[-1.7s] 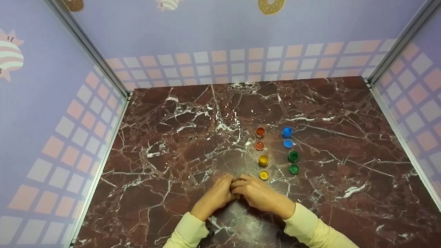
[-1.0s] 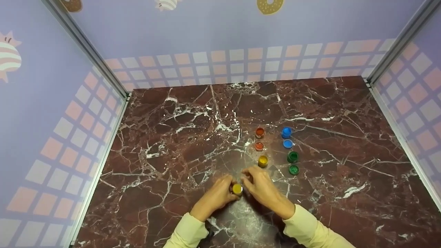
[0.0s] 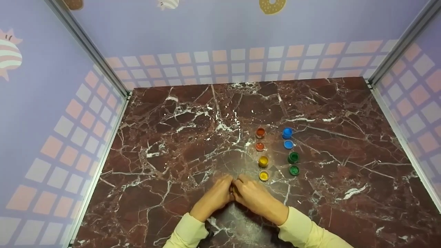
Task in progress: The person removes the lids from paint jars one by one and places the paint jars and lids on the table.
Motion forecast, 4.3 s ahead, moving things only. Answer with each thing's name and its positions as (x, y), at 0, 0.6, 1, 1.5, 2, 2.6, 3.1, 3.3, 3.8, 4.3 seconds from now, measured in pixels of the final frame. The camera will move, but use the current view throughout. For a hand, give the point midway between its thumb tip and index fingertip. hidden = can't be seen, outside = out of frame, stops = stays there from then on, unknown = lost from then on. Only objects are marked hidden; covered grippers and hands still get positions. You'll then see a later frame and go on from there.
right hand: (234, 187) (232, 189) (233, 192) (237, 178) (233, 184) (231, 188) (233, 191) (233, 192) (234, 190) (242, 176)

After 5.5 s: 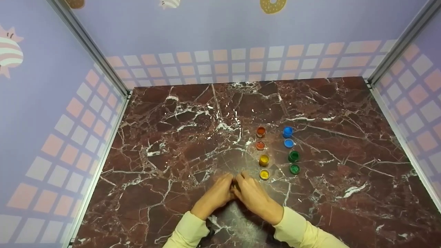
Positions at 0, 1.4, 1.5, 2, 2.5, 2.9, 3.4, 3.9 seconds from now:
yellow paint jar: hidden (237, 189) (238, 188) (239, 188) (239, 188) (238, 180) (238, 167) (238, 159)
clear lid with yellow paint: hidden (241, 187) (245, 187) (253, 187) (256, 188) (255, 189) (254, 187) (251, 189)
left hand: (234, 186) (236, 188) (236, 188) (236, 186) (238, 187) (238, 178) (238, 166) (237, 158)
right hand: (232, 183) (237, 187) (239, 185) (249, 182) (253, 183) (252, 184) (251, 184) (247, 186)

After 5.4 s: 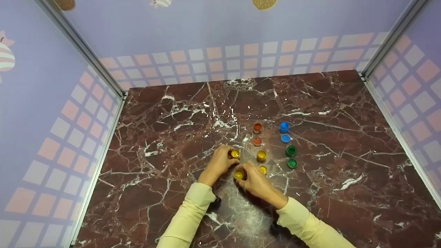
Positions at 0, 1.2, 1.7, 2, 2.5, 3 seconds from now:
left hand: (235, 154) (233, 154) (231, 154) (228, 153) (223, 153) (221, 146)
right hand: (235, 173) (232, 170) (233, 169) (233, 170) (235, 168) (242, 156)

